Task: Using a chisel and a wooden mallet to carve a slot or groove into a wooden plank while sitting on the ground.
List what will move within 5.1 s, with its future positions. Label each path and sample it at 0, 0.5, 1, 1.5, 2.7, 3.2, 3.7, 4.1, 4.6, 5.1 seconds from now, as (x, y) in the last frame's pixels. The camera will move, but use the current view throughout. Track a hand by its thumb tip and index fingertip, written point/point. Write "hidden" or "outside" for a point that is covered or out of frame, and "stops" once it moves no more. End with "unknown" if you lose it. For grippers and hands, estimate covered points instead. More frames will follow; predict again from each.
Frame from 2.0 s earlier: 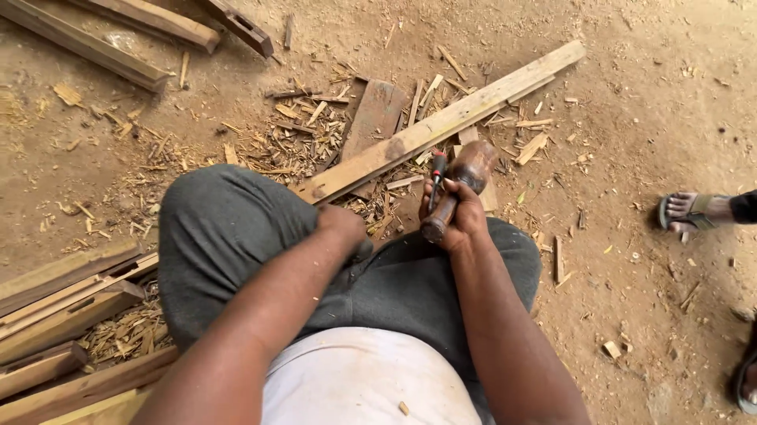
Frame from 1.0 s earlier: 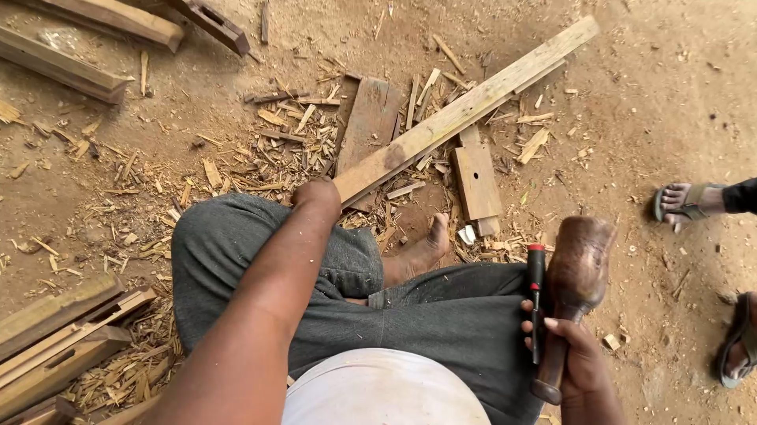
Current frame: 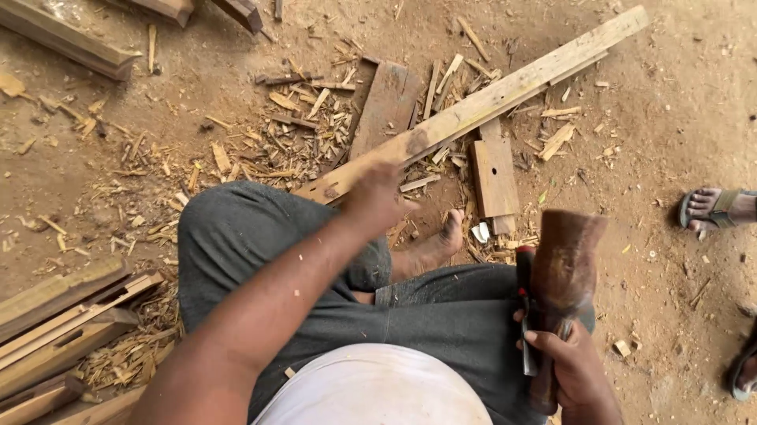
dark wooden mallet: (561, 293) (466, 229) (481, 228) (481, 223) (469, 210) (420, 192) (410, 189) (519, 242) (693, 277) (492, 225)
chisel with black and red handle: (525, 305) (393, 167) (376, 170) (380, 171) (377, 173) (374, 180) (376, 172) (378, 166) (389, 167) (375, 158)
left hand: (417, 208)/(398, 163) (412, 165)/(405, 158) (388, 186)/(388, 175) (385, 188)/(387, 179) (384, 189)/(386, 177) (385, 188)/(391, 180) (380, 193)/(387, 182) (391, 186)/(389, 175) (389, 185)/(395, 167) (385, 173)/(387, 153)
right hand: (530, 332)/(528, 299) (454, 268)/(448, 244) (475, 248)/(468, 243) (476, 249)/(470, 245) (440, 273)/(454, 241) (446, 228)/(445, 221) (448, 226)/(449, 218) (534, 279)/(509, 280) (720, 240)/(712, 223) (477, 237)/(477, 236)

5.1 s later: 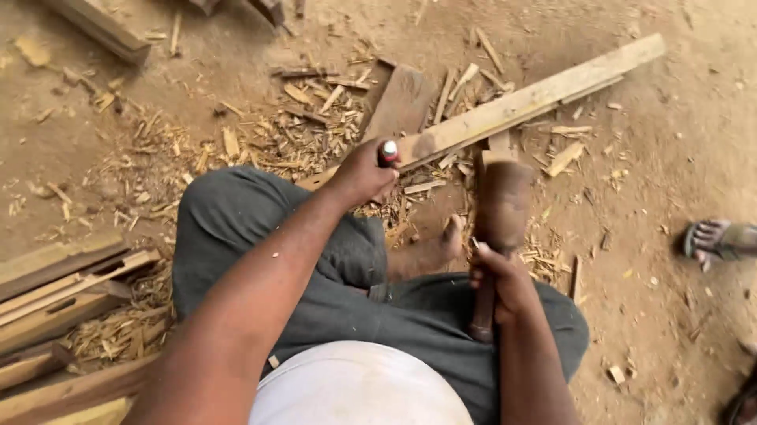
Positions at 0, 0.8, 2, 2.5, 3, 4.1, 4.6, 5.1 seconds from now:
dark wooden mallet: (498, 230) (516, 208) (425, 194) (501, 223) (501, 216) (650, 141) (486, 215) (485, 202)
chisel with black and red handle: (387, 155) (385, 160) hidden (358, 157) (374, 163) (388, 154) (360, 170) (352, 171)
left hand: (395, 170)/(399, 150) (393, 177)/(392, 170) (388, 175)/(391, 171) (382, 168)/(370, 150) (384, 174)/(385, 161) (392, 171)/(397, 157) (371, 180)/(371, 164) (361, 182)/(362, 170)
right hand: (482, 241)/(482, 241) (502, 211)/(497, 218) (440, 232)/(456, 182) (496, 219)/(485, 227) (491, 214)/(481, 219) (521, 168)/(543, 160) (461, 231)/(463, 228) (448, 226)/(485, 194)

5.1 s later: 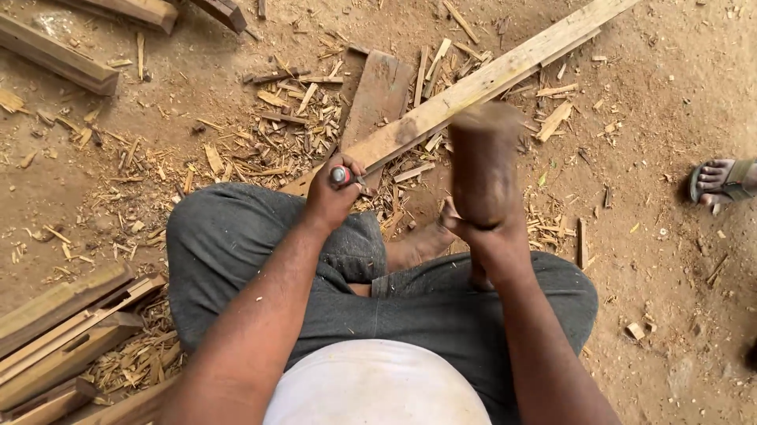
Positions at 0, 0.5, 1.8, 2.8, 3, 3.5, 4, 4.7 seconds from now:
dark wooden mallet: (483, 187) (371, 171) (491, 208) (508, 197) (619, 142) (450, 193) (480, 192) (449, 159)
chisel with black and red handle: (345, 177) hidden (352, 175) (351, 159) (370, 154) (379, 152) (344, 189) (339, 182)
left hand: (356, 187)/(356, 174) (360, 177)/(356, 178) (367, 182)/(367, 171) (363, 172)/(365, 161) (376, 167)/(377, 154) (384, 165)/(387, 141) (359, 191)/(354, 183) (357, 191)/(352, 180)
right hand: (449, 218)/(482, 178) (388, 187)/(389, 142) (487, 209)/(475, 217) (494, 205)/(487, 209) (550, 188)/(554, 173) (433, 226)/(448, 207) (470, 188)/(463, 199) (415, 212)/(461, 147)

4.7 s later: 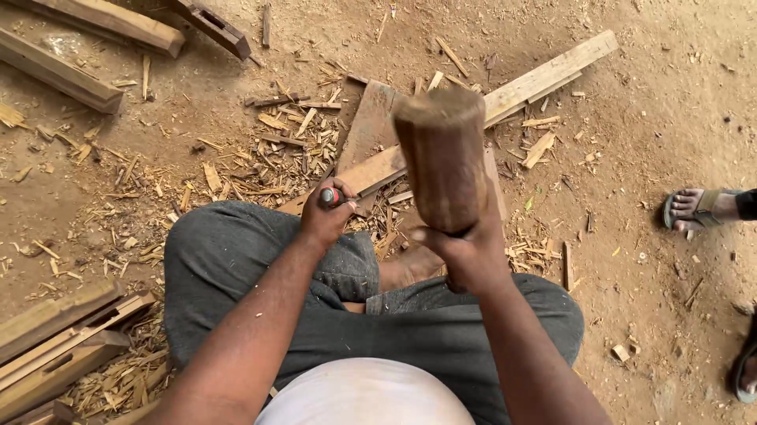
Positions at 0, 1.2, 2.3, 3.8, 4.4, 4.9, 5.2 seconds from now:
dark wooden mallet: (445, 183) (313, 164) (482, 224) (419, 142) (452, 231) (467, 233) (462, 233)
chisel with black and red handle: (335, 198) hidden (345, 188) (353, 188) (360, 186) (330, 159) (365, 182)
left hand: (352, 207)/(347, 197) (347, 188)/(348, 176) (363, 198)/(361, 186) (367, 196)/(365, 186) (368, 191)/(368, 180) (337, 155)/(335, 144) (388, 192)/(370, 187)
right hand: (411, 234)/(457, 171) (342, 229)/(365, 147) (476, 221)/(466, 226) (421, 198)/(450, 145) (430, 259)/(441, 240) (459, 231)/(451, 239) (449, 233)/(446, 242)

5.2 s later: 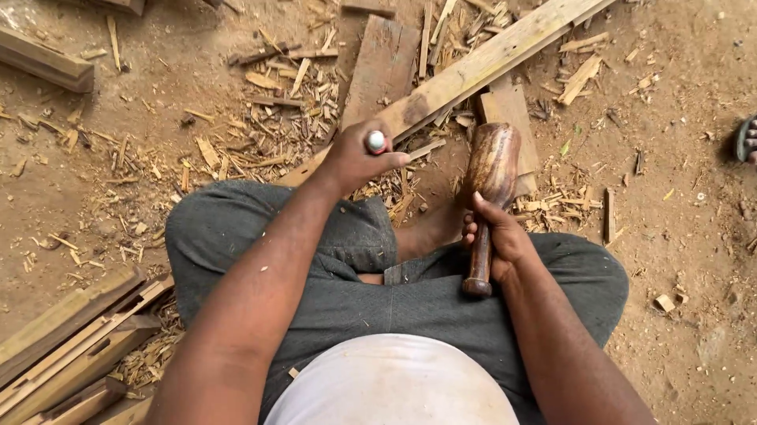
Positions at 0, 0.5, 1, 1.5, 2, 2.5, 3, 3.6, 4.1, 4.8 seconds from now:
dark wooden mallet: (490, 195) (498, 186) (478, 166) (595, 173) (486, 189) (486, 189) (482, 185) (484, 185) (412, 160) (495, 196)
chisel with black and red handle: (376, 144) (379, 152) (386, 153) (387, 150) (339, 149) (353, 155) (354, 153) (360, 156) (362, 165) (303, 139)
left hand: (402, 154)/(382, 149) (412, 168)/(383, 164) (413, 171)/(395, 163) (409, 171)/(393, 162) (372, 156)/(363, 151) (380, 164)/(374, 155) (381, 166)/(375, 159) (383, 168)/(378, 160) (380, 172)/(379, 162) (321, 128)/(314, 111)
right hand: (475, 196)/(472, 206) (475, 202)/(472, 203) (463, 204)/(484, 179) (494, 192)/(512, 186) (474, 198)/(468, 205) (475, 188)/(467, 196) (470, 187)/(466, 195) (470, 187)/(464, 197) (435, 203)/(449, 139) (474, 207)/(468, 206)

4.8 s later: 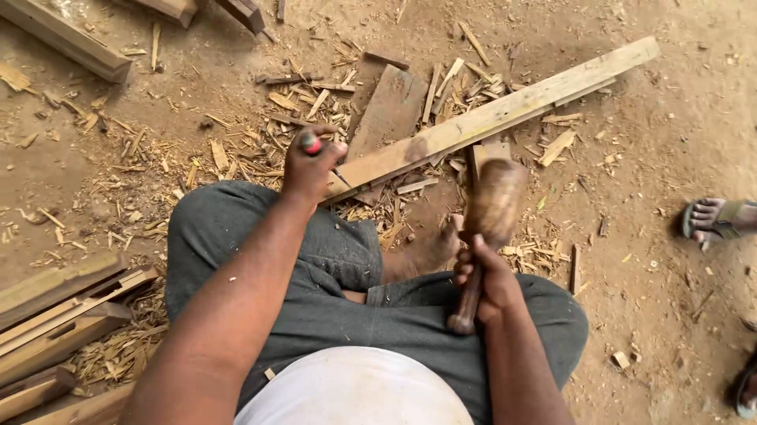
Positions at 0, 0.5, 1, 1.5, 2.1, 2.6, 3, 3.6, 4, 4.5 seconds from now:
dark wooden mallet: (488, 230) (482, 220) (486, 207) (468, 220) (473, 214) (455, 188) (452, 186) (510, 235) (494, 216) (482, 210)
chisel with black and red handle: (322, 157) (310, 183) (328, 187) (350, 153) (364, 170) (371, 174) (368, 175) (339, 143) (302, 175) (299, 174)
long pale wooden plank: (454, 132) (458, 135) (460, 137) (458, 132) (458, 132) (458, 132) (458, 132) (458, 132) (461, 134) (475, 129)
left hand: (340, 150)/(336, 134) (335, 197)/(331, 163) (338, 199)/(341, 175) (360, 171)/(365, 151) (375, 182)/(374, 170) (377, 182)/(378, 168) (374, 184)/(375, 166) (341, 150)/(342, 136) (335, 189)/(332, 164) (335, 190)/(331, 184)
right hand: (470, 238)/(463, 238) (474, 220)/(464, 227) (478, 207)/(460, 216) (462, 220)/(443, 211) (467, 214)/(449, 212) (434, 216)/(461, 184) (427, 214)/(456, 177) (509, 231)/(490, 239) (488, 218)/(474, 226) (477, 210)/(464, 220)

